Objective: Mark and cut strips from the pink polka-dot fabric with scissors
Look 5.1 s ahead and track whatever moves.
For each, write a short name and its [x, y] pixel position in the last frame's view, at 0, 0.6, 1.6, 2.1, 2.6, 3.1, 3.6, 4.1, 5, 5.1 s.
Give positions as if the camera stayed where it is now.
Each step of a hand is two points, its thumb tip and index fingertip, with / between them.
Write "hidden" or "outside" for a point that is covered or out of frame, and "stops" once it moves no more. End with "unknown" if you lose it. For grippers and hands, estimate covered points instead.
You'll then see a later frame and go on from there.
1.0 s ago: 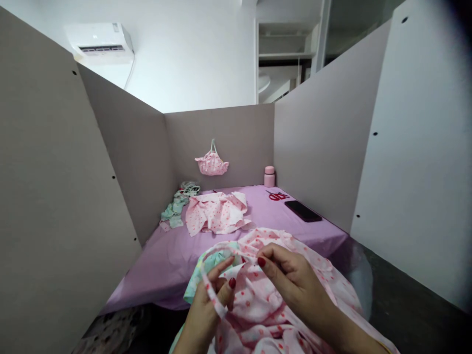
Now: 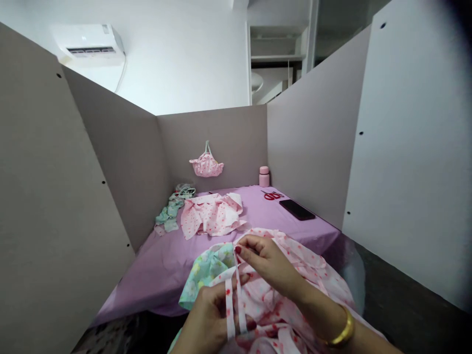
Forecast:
pink polka-dot fabric strip: [235, 297] [223, 283] [230, 294] [226, 303] [229, 286] [230, 280] [232, 283] [236, 271] [236, 277] [239, 285]
left hand: [255, 317]/[253, 279] [241, 290]/[232, 256] [244, 299]/[243, 286] [243, 307]/[247, 309] [217, 280]/[218, 295] unknown
right hand: [236, 244]/[237, 257] [245, 277]/[235, 282] [237, 289]/[225, 289] [234, 299]/[230, 322] [241, 286]/[245, 291] [253, 273]/[258, 275] [253, 271]/[258, 278] [270, 248]/[273, 249] [263, 246]/[264, 254] [258, 247]/[260, 256]

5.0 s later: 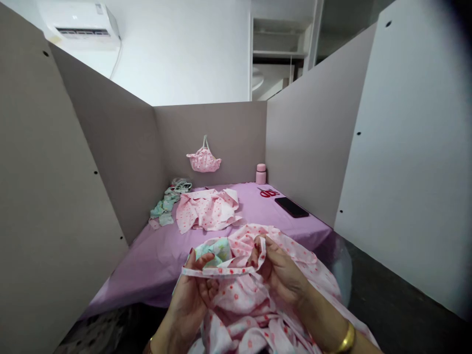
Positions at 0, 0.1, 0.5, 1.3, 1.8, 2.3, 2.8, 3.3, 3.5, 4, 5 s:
pink polka-dot fabric strip: [230, 271] [232, 279] [220, 293] [237, 269] [234, 272] [225, 275] [218, 270] [208, 263] [205, 260] [218, 270] [217, 266]
left hand: [201, 254]/[212, 257] [203, 250]/[213, 258] [219, 251]/[218, 251] [228, 264]/[236, 268] [221, 277]/[224, 268] [243, 296]/[243, 294] [206, 258]/[209, 267] [191, 253]/[191, 255] [202, 254]/[202, 255] [220, 269]/[216, 263] [220, 259]/[212, 254]
right hand: [258, 241]/[258, 250] [253, 243]/[255, 251] [232, 280]/[233, 297] [232, 269]/[231, 271] [234, 261]/[234, 268] [232, 271]/[228, 270] [234, 280]/[237, 292] [275, 271]/[281, 286] [266, 267]/[263, 253] [230, 283]/[230, 280] [214, 294]/[217, 307]

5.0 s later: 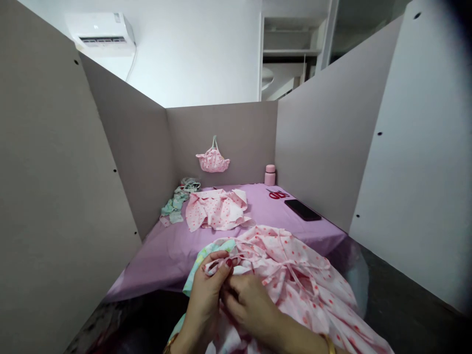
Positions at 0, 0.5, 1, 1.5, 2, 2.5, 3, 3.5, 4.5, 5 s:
pink polka-dot fabric strip: [229, 265] [228, 260] [234, 253] [233, 247] [226, 244] [227, 246] [225, 249] [222, 254] [221, 260] [235, 254]
left hand: [231, 259]/[223, 254] [233, 258]/[224, 243] [224, 245]/[225, 242] [223, 246]/[225, 247] [206, 242]/[214, 240] [222, 244]/[218, 258] [216, 238]/[205, 253] [220, 243]/[222, 259] [225, 250]/[229, 257] [230, 254]/[236, 257]
right hand: [225, 294]/[228, 307] [234, 280]/[238, 275] [246, 247]/[247, 260] [243, 248]/[241, 249] [250, 244]/[256, 253] [249, 246]/[254, 254] [249, 247]/[256, 258] [230, 265]/[227, 264] [225, 277]/[223, 287] [242, 237]/[246, 253]

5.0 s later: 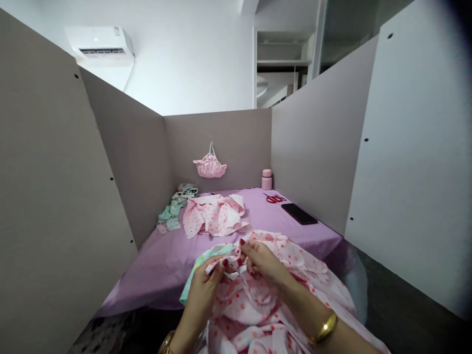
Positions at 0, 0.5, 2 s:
pink polka-dot fabric strip: [232, 260] [231, 261] [222, 265]
left hand: [226, 260]/[232, 262] [227, 261]/[219, 279] [206, 262]/[208, 251]
right hand: [238, 242]/[242, 259] [238, 243]/[236, 246] [237, 250]/[245, 261]

